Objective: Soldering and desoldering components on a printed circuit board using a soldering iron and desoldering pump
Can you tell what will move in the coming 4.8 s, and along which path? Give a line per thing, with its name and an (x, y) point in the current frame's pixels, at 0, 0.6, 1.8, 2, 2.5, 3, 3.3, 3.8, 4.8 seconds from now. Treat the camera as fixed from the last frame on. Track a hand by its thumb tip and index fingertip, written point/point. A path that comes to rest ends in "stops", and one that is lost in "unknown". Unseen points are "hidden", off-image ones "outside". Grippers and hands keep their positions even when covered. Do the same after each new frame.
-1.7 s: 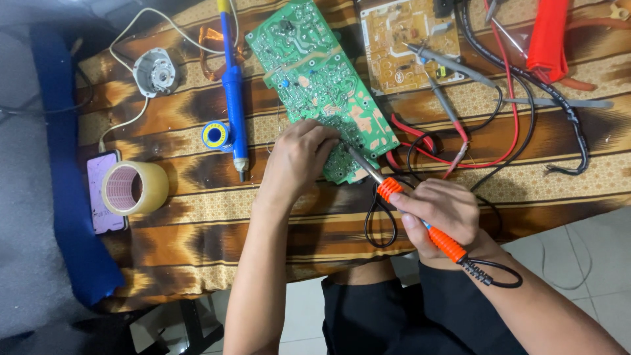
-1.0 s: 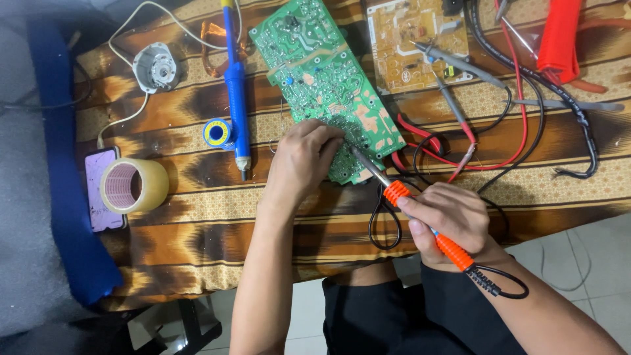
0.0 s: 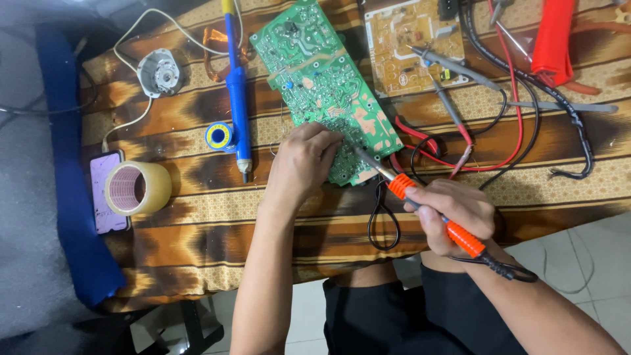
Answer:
orange soldering iron: (429, 210) (425, 212) (452, 195) (453, 196) (455, 186) (453, 147) (471, 109) (472, 85) (462, 97)
blue solder spool with yellow label: (221, 136) (221, 136) (221, 136) (221, 136) (211, 140) (235, 133) (259, 124) (251, 122) (244, 131)
thin piece of solder wire: (277, 144) (277, 144) (277, 144) (277, 144) (277, 144) hidden hidden hidden (310, 152)
left hand: (340, 143)/(341, 139) (337, 144)/(343, 139) (338, 145)/(344, 135) (333, 145)/(336, 129) (229, 133)/(204, 130) (247, 133)/(219, 111) (282, 135)/(266, 114) (280, 131)/(273, 127) (310, 154)/(303, 148)
right hand: (425, 209)/(408, 195) (418, 213)/(403, 197) (457, 195)/(438, 179) (457, 195)/(438, 177) (462, 184)/(442, 166) (453, 159)/(438, 126) (468, 120)/(449, 93) (473, 83)/(454, 61) (464, 87)/(447, 88)

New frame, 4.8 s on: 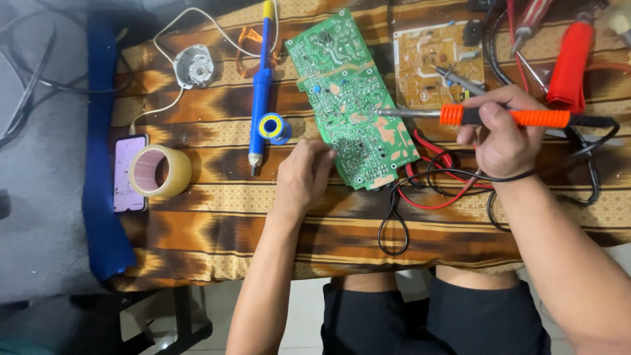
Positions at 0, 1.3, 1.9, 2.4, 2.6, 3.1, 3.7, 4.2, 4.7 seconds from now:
orange soldering iron: (483, 116) (460, 149) stops
thin piece of solder wire: (338, 151) (351, 154) stops
left hand: (333, 155)/(327, 149) (342, 161)/(334, 166) (343, 161)/(335, 166) (344, 161)/(336, 165) (344, 161)/(335, 165) (342, 160)/(333, 165) (346, 161)/(337, 165) stops
right hand: (486, 107)/(470, 107) (455, 139)/(441, 139) stops

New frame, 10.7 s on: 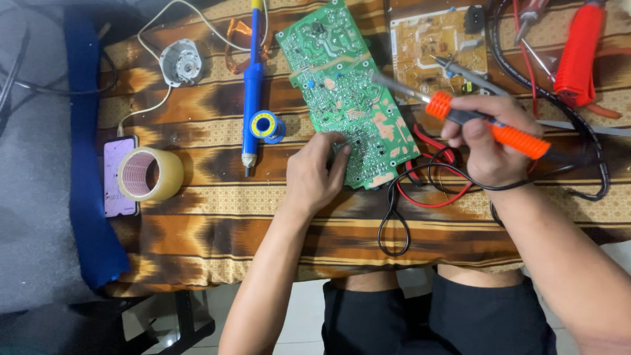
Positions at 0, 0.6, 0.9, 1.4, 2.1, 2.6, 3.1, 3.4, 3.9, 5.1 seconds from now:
orange soldering iron: (471, 120) (450, 123) (437, 126) (417, 128) (417, 127) (437, 119) (454, 111) (496, 94) (496, 92) (444, 120)
thin piece of solder wire: hidden hidden hidden hidden hidden hidden (298, 128) (297, 127) (351, 115) hidden
left hand: (341, 148)/(341, 142) (350, 150)/(355, 140) (354, 152)/(357, 139) (354, 152)/(357, 140) (351, 156)/(361, 150) (331, 157)/(321, 134) (296, 134)/(293, 134) (294, 135)/(293, 130) (339, 121)/(336, 120) (350, 133)/(355, 133)
right hand: (472, 124)/(454, 108) (443, 136)/(432, 112) (417, 132)/(416, 115) (403, 139)/(395, 122) (403, 139)/(395, 122) (419, 129)/(415, 108) (442, 116)/(441, 92) (483, 107)/(483, 75) (494, 88)/(482, 81) (432, 116)/(426, 107)

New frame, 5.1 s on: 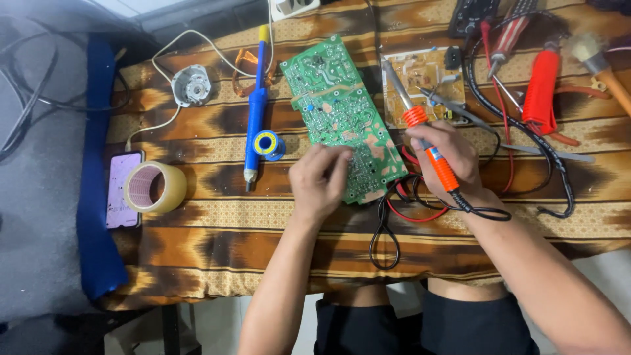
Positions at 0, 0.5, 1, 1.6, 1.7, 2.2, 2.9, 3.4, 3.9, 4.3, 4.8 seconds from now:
orange soldering iron: (427, 144) (438, 130) (434, 136) (424, 147) (421, 148) (467, 127) (455, 139) (452, 139) stops
thin piece of solder wire: hidden hidden hidden (388, 149) (386, 152) (341, 156) stops
right hand: (417, 140)/(411, 132) (426, 131)/(424, 120) (423, 133)/(420, 122) (409, 145)/(405, 135) (405, 147)/(402, 138) (469, 117)/(455, 120) (453, 127)/(439, 135) (446, 126)/(432, 131) stops

